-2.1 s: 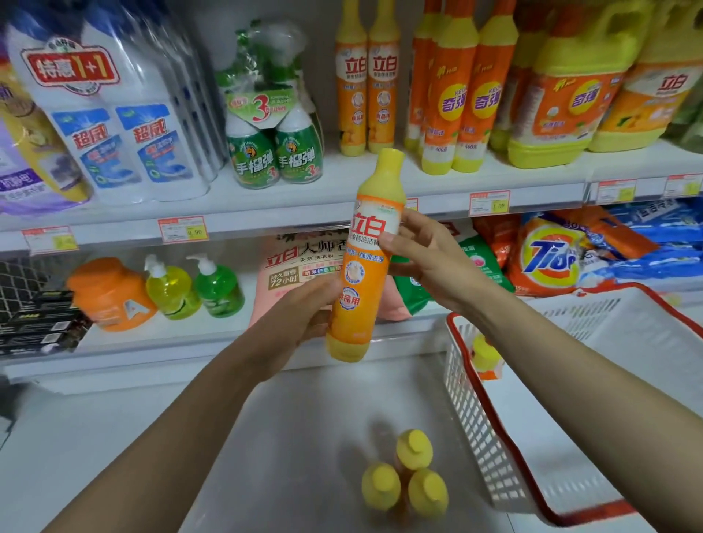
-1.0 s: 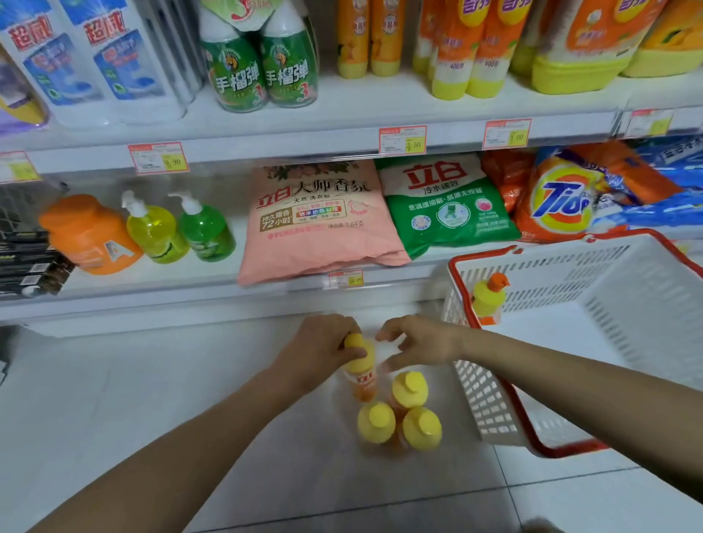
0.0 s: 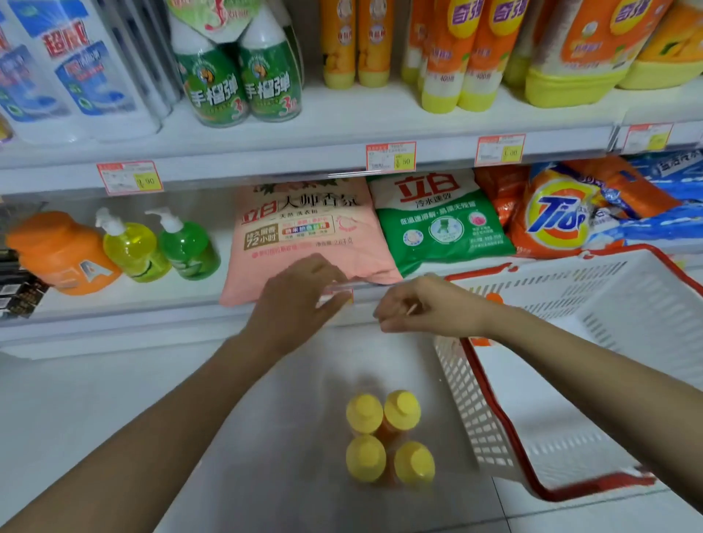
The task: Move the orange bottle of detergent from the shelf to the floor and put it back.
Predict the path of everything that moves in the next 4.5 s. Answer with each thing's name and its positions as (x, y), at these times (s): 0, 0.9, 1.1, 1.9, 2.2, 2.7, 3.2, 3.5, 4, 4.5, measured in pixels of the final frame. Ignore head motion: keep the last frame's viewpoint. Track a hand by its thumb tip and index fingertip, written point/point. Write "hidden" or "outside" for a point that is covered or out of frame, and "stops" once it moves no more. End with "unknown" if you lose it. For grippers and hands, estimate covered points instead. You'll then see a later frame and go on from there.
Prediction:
slim orange detergent bottle with yellow cap: (375, 40) outside outside (351, 165) (352, 187) (359, 234) (350, 204) (352, 229) (370, 43) outside
left hand: (347, 294)/(342, 282) (318, 174)/(325, 116) (325, 163)/(323, 106) (362, 249)/(319, 222) (364, 253)/(347, 250) (350, 241)/(366, 255) (374, 245)/(346, 220) (373, 267)/(337, 233) (358, 127)/(330, 92) (323, 158)/(321, 108)
right hand: (382, 328)/(378, 317) (364, 33)/(397, 20) (365, 26)/(404, 18) (373, 156)/(365, 170) (357, 151)/(350, 177) (364, 177)/(352, 196) (359, 167)/(339, 171) (357, 205)/(365, 171) (361, 61)/(383, 35) (361, 4)/outside

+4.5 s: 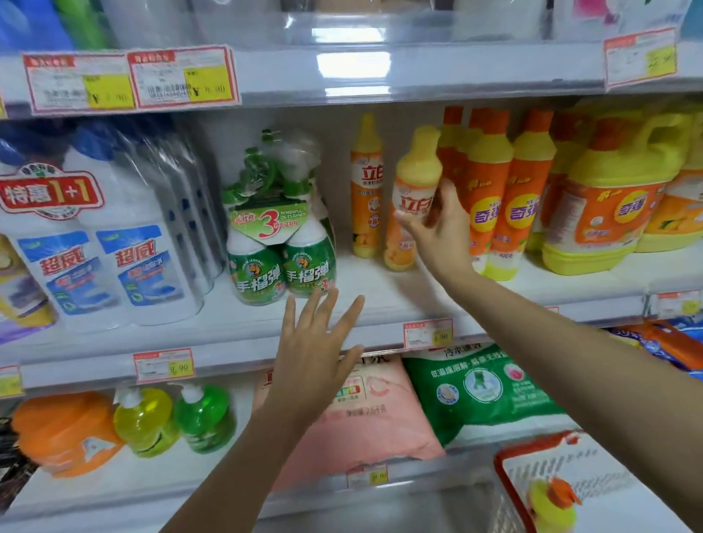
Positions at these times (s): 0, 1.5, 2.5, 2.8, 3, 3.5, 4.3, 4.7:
slim orange detergent bottle with yellow cap: (412, 200) (409, 174) stops
slim orange detergent bottle with yellow cap: (367, 187) (373, 202) (398, 450) (394, 408) (402, 397) (395, 395) (367, 220) (368, 210)
left hand: (362, 340)/(359, 292) (334, 344)/(328, 298) (380, 486)/(431, 518) outside/(391, 462) (441, 532)/(392, 456) (441, 517)/(363, 492) (403, 259)/(379, 239) (396, 245)/(367, 215)
right hand: (396, 212)/(421, 185) (352, 232)/(389, 211) (396, 396)/(395, 409) (403, 382)/(387, 371) (413, 374)/(409, 360) (412, 382)/(388, 357) (383, 217)/(404, 179) (372, 206)/(405, 185)

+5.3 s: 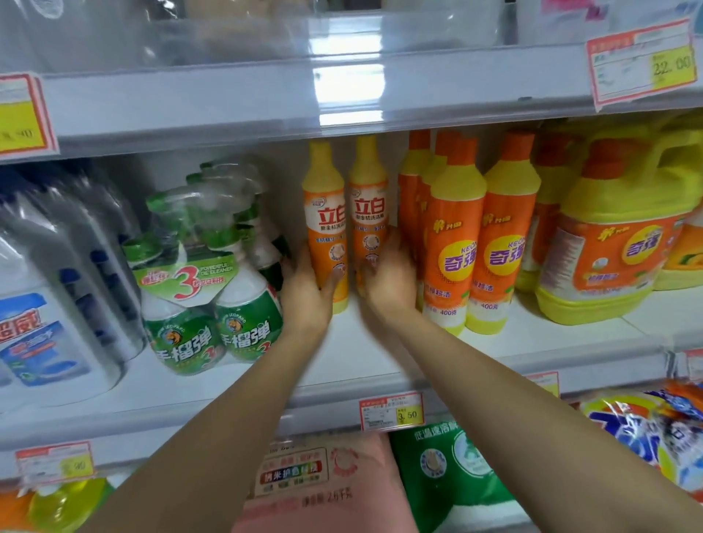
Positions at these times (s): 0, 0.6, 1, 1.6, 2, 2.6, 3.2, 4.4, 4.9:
slim orange detergent bottle with yellow cap: hidden hidden hidden outside outside (273, 318) (311, 264) (328, 236) (338, 226)
slim orange detergent bottle with yellow cap: hidden hidden hidden outside outside (427, 274) (380, 254) (371, 232) (377, 221)
left hand: (338, 266)/(310, 243) (332, 285)/(310, 261) outside outside outside (172, 430)/(142, 341) (295, 217)/(277, 203) (338, 295)/(314, 275) (314, 440)/(316, 414)
right hand: (365, 254)/(395, 223) (357, 269)/(390, 238) outside outside outside (500, 325)/(506, 277) (364, 207)/(384, 177) (372, 292)/(390, 260) (370, 409)/(372, 378)

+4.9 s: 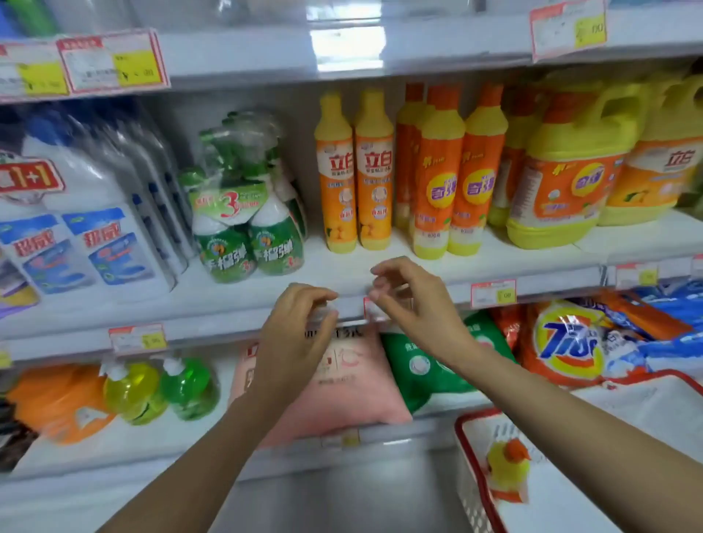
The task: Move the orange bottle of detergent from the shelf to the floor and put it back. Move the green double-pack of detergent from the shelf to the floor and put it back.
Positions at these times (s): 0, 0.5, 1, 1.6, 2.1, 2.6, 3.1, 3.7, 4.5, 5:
slim orange detergent bottle with yellow cap: outside outside outside (295, 268) (328, 199) (336, 188) (343, 185) (350, 183) stops
slim orange detergent bottle with yellow cap: outside outside outside (429, 261) (391, 188) (380, 184) (381, 178) stops
green and white spray double-pack: (242, 214) (242, 214) (242, 214) (242, 214) (242, 214) (242, 214) (242, 214) (245, 215) (248, 217) (291, 399)
left hand: (333, 308)/(333, 295) outside outside (326, 297)/(281, 242) (340, 206)/(317, 173) (357, 205)/(322, 181) (354, 229)/(331, 221) (235, 245)/(192, 219) (187, 256)/(172, 220) (216, 414)/(241, 415)
right hand: (372, 292)/(373, 273) outside outside (420, 287)/(440, 234) (386, 186)/(405, 143) (364, 224)/(402, 175) (375, 234)/(394, 207) (260, 220)/(298, 174) (241, 199)/(270, 195) (245, 445)/(294, 382)

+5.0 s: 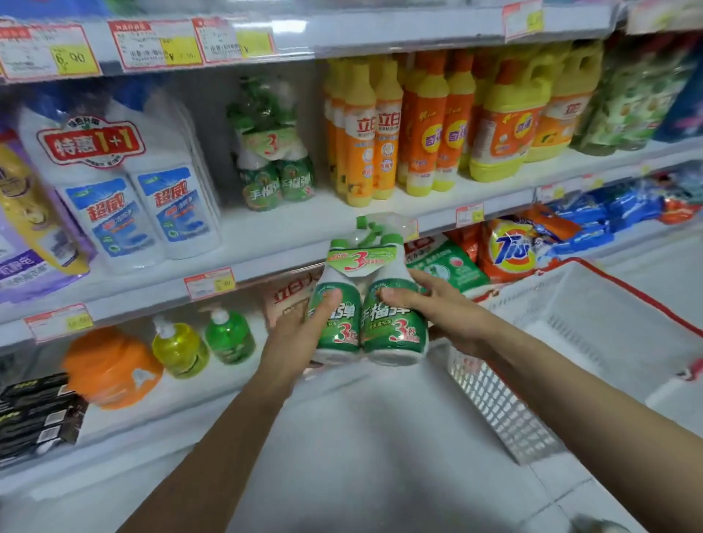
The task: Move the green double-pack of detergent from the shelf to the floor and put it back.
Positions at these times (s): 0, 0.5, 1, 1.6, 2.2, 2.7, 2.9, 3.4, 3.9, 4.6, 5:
green and white spray double-pack: (366, 295) (391, 282) (379, 337) (394, 346) (384, 379) (366, 457) (380, 494) (389, 501) hidden hidden hidden
green and white spray double-pack: (272, 154) (272, 154) (272, 154) (272, 154) (272, 154) (272, 154) (272, 154) (272, 154) (272, 154) (272, 170) (295, 160)
left hand: (344, 294)/(342, 305) (414, 322)/(373, 298) (320, 347)/(361, 361) (428, 403)/(363, 370) (340, 343)/(335, 316) (348, 454)/(338, 436) (357, 496)/(348, 481) (364, 506)/(356, 484) (275, 272)/(263, 235) (269, 276)/(264, 231) (273, 257)/(236, 218)
right hand: (382, 298)/(378, 274) (396, 275)/(396, 274) (399, 306)/(391, 322) (368, 297)/(401, 279) (387, 347)/(377, 307) (379, 419)/(368, 404) (381, 461)/(371, 447) (402, 495)/(392, 480) (300, 181)/(307, 163) (281, 187)/(302, 165) (314, 192)/(331, 151)

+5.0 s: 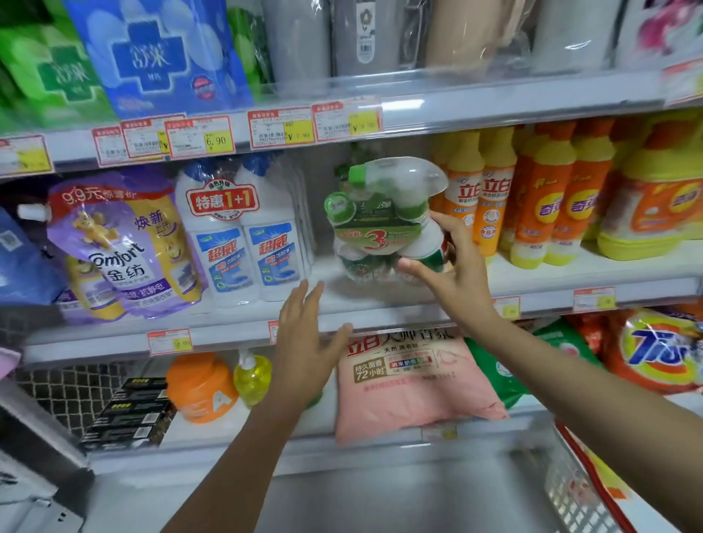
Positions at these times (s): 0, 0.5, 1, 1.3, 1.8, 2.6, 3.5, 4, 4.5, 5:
green and white spray double-pack: (387, 225) (418, 389) (457, 433) (430, 467) (436, 490) (434, 522) outside outside outside hidden
left hand: (349, 320)/(321, 276) (389, 413)/(376, 399) (401, 423)/(398, 416) (431, 440)/(381, 414) (399, 464)/(408, 475) (426, 527)/(388, 503) outside/(386, 514) outside (349, 328)/(348, 294) (359, 325)/(350, 288)
right hand: (400, 260)/(425, 220) (447, 407)/(435, 369) (456, 470)/(473, 379) outside/(422, 406) (446, 471)/(463, 433) (415, 440)/(427, 419) (426, 523)/(409, 497) outside (396, 300)/(390, 284) (365, 216)/(405, 191)

